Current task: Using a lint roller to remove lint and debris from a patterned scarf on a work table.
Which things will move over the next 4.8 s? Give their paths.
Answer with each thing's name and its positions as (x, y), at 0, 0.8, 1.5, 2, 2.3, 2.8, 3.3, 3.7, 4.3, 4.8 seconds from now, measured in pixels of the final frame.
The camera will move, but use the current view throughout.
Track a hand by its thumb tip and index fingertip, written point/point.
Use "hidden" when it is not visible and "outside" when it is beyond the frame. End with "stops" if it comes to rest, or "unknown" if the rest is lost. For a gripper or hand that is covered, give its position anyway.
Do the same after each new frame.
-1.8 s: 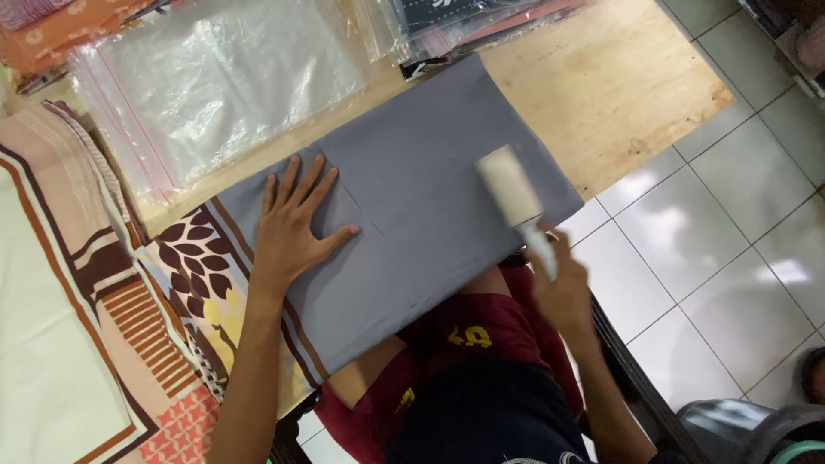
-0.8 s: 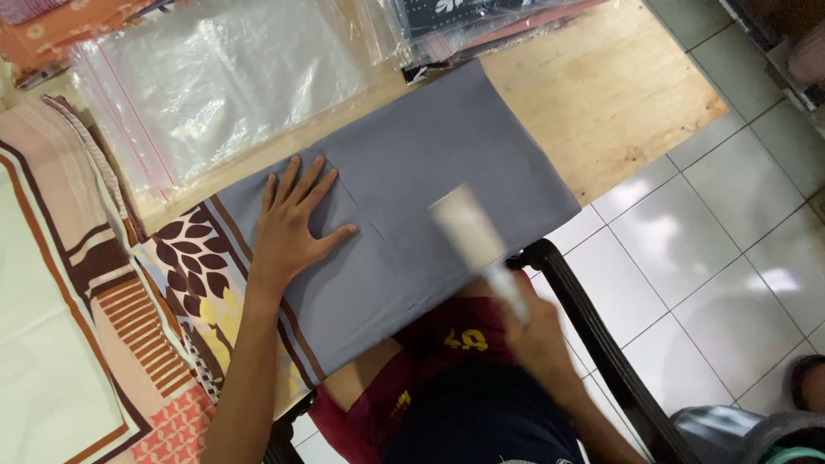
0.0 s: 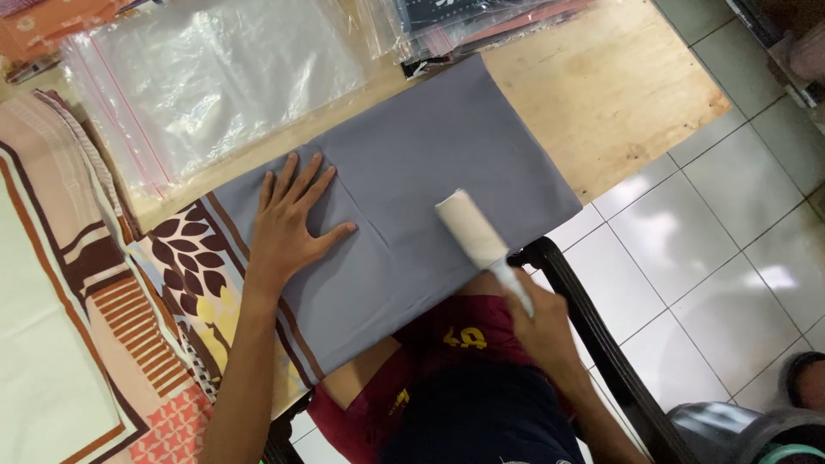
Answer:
white lint roller: (481, 242) (384, 258) (328, 213) (284, 156) (280, 140) (321, 181) (401, 110) (368, 156) (404, 146) (476, 101)
left hand: (358, 228)/(335, 170) (251, 178)/(255, 174) (418, 319)/(435, 279) (423, 332)/(440, 279) (407, 324)/(405, 270) (306, 201)/(275, 171) (309, 199)/(269, 165) stops
right hand: (504, 286)/(504, 275) (432, 260)/(427, 247) (372, 200)/(366, 188) (326, 151)/(325, 134) (333, 150)/(330, 134) (367, 227)/(357, 226) (420, 162)/(414, 166) (399, 202)/(388, 201) (433, 194)/(424, 195) (497, 151)/(487, 153)

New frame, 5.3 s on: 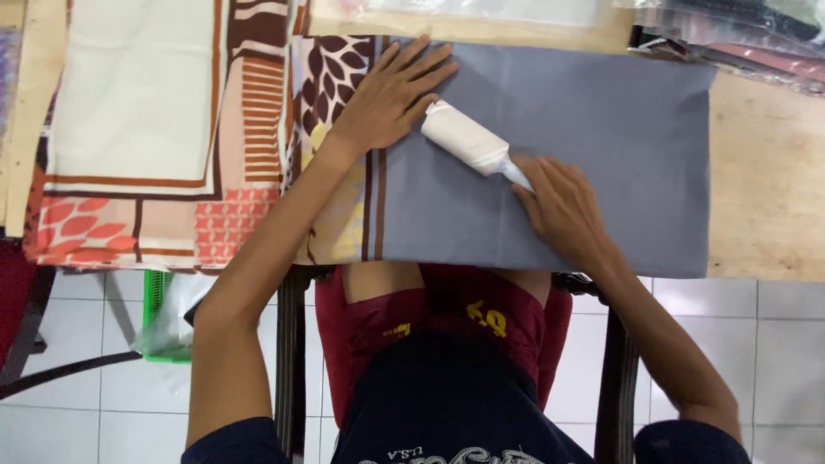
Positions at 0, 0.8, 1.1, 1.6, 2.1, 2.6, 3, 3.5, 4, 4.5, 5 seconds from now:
white lint roller: (477, 147) (434, 223) (451, 208) (462, 66) (344, 54) (356, 64) (351, 190) (358, 238) (431, 229) (579, 245) (683, 249)
left hand: (439, 99)/(459, 64) (433, 88)/(445, 61) (415, 122)/(426, 108) (467, 286)/(487, 238) (384, 229)/(368, 168) (259, 84)/(270, 85) (361, 62)/(355, 77) (277, 97)/(321, 85) (362, 193)/(361, 156) (396, 209)/(377, 158) (396, 209)/(382, 152)
right hand: (514, 185)/(512, 161) (484, 245)/(469, 221) (506, 227)/(489, 205) (503, 99)/(499, 76) (396, 71)/(387, 50) (408, 86)/(393, 62) (416, 201)/(395, 185) (379, 296)/(380, 285) (432, 280)/(421, 278) (568, 297)/(548, 294) (651, 288)/(633, 291)

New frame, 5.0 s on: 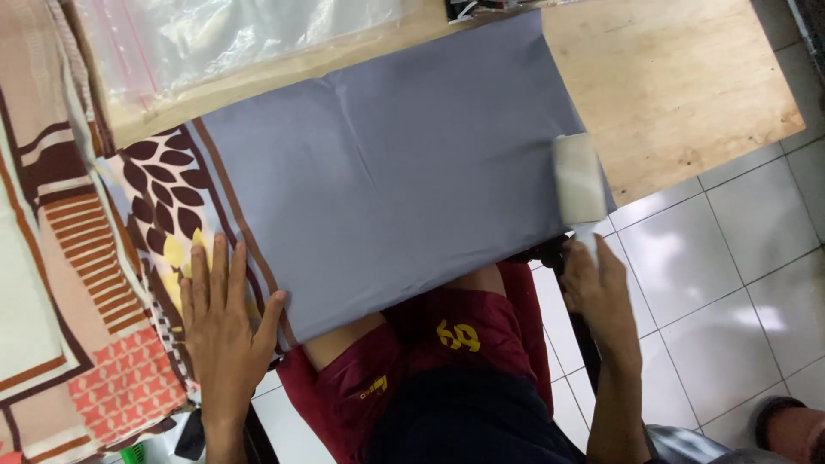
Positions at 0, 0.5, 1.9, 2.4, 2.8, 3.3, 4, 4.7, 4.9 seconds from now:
white lint roller: (583, 195) (542, 202) (405, 121) (526, 51) (546, 90) (523, 123) (547, 137) (546, 172) (595, 163)
left hand: (281, 292)/(240, 241) (278, 289)/(237, 240) (351, 146)/(351, 101) (351, 140)/(347, 94) (368, 166)/(349, 98) (374, 189)/(350, 100) (375, 189)/(353, 100) (369, 183)/(351, 93) (367, 183)/(349, 93)
right hand: (571, 245)/(559, 253) (550, 256)/(543, 250) (432, 167)/(440, 148) (540, 100)/(553, 83) (536, 166)/(554, 145) (521, 180)/(533, 162) (540, 197)/(553, 181) (548, 232)/(563, 215) (588, 220)/(603, 210)

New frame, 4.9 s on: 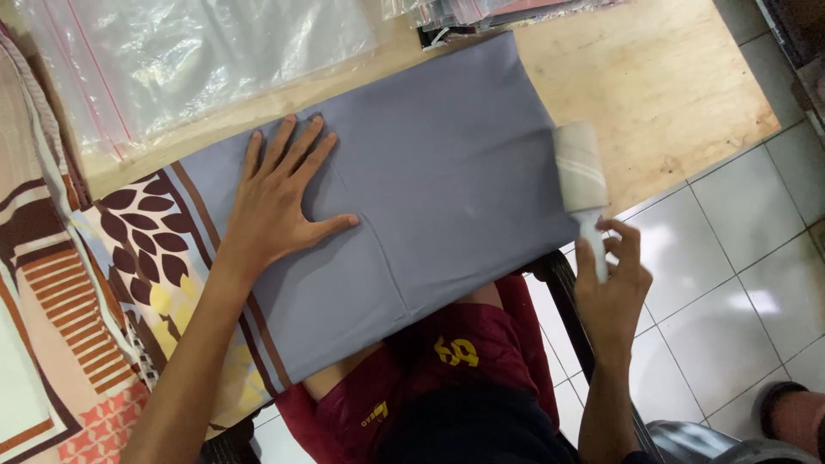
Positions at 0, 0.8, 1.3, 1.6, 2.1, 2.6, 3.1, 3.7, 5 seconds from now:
white lint roller: (584, 184) (545, 224) (598, 209) (489, 267) (615, 200) (356, 172) (409, 75) (363, 174) (447, 288)
left hand: (358, 221)/(334, 133) (360, 221)/(335, 132) (359, 221)/(334, 133) (357, 221)/(334, 132) (357, 222)/(329, 135) (304, 169)/(283, 115) (302, 164)/(281, 111) (306, 137)/(332, 124) (363, 240)/(362, 183)
right hand: (582, 240)/(596, 230) (552, 291)/(559, 280) (592, 269)/(607, 255) (521, 323)/(529, 299) (609, 261)/(624, 250) (403, 215)/(402, 188) (442, 119)/(444, 99) (412, 179)/(405, 163) (481, 334)/(472, 308)

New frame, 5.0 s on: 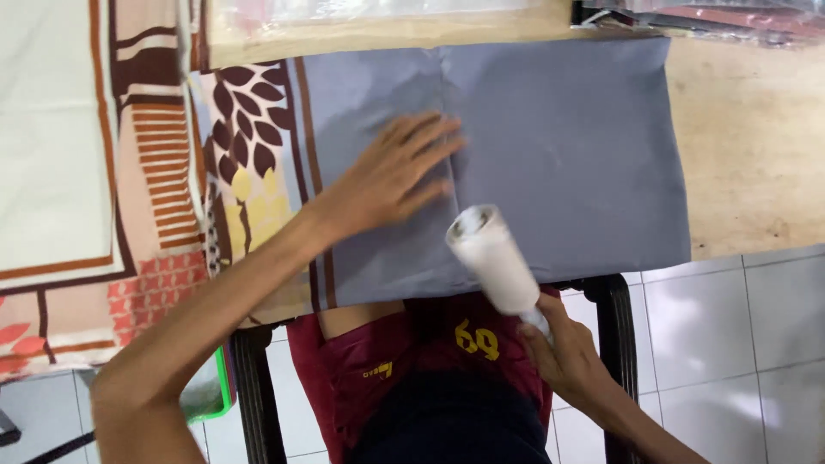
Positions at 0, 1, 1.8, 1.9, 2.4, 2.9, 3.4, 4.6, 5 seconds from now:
white lint roller: (501, 273) (605, 250) (317, 146) (304, 139) (308, 196) (315, 261) (275, 150) (317, 131) (511, 62)
left hand: (452, 193)/(466, 138) (464, 291)/(479, 177) (310, 86)/(318, 78) (306, 89)/(313, 74) (303, 91)/(305, 72) (316, 114)/(312, 77) (393, 317)/(405, 259) (264, 119)/(240, 64) (291, 128)/(258, 74)
right hand: (522, 328)/(519, 301) (612, 305)/(611, 301) (380, 156)/(371, 138) (360, 152)/(356, 137) (376, 211)/(355, 192) (382, 251)/(362, 239) (332, 146)/(324, 133) (344, 190)/(337, 190) (504, 116)/(492, 110)

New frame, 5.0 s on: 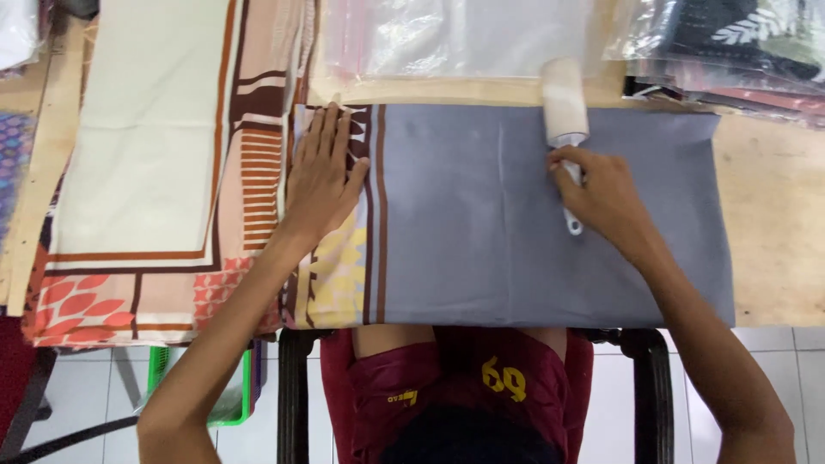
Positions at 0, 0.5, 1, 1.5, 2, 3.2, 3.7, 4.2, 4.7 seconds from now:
white lint roller: (566, 124) (508, 181) (658, 158) (697, 168) (599, 213) (671, 276) (629, 288) (558, 303) (620, 304)
left hand: (367, 161)/(347, 114) (460, 170)/(451, 120) (461, 166)/(445, 114) (460, 165)/(446, 108) (458, 164)/(444, 108) (503, 284)/(498, 227) (491, 276)/(497, 227) stops
right hand: (555, 169)/(544, 162) (517, 232)/(505, 228) (640, 211)/(628, 201) (679, 216)/(672, 209) (604, 267)/(594, 258) (646, 329)/(632, 317) (615, 342)/(603, 328) (559, 363)/(548, 345) (613, 363)/(602, 349)

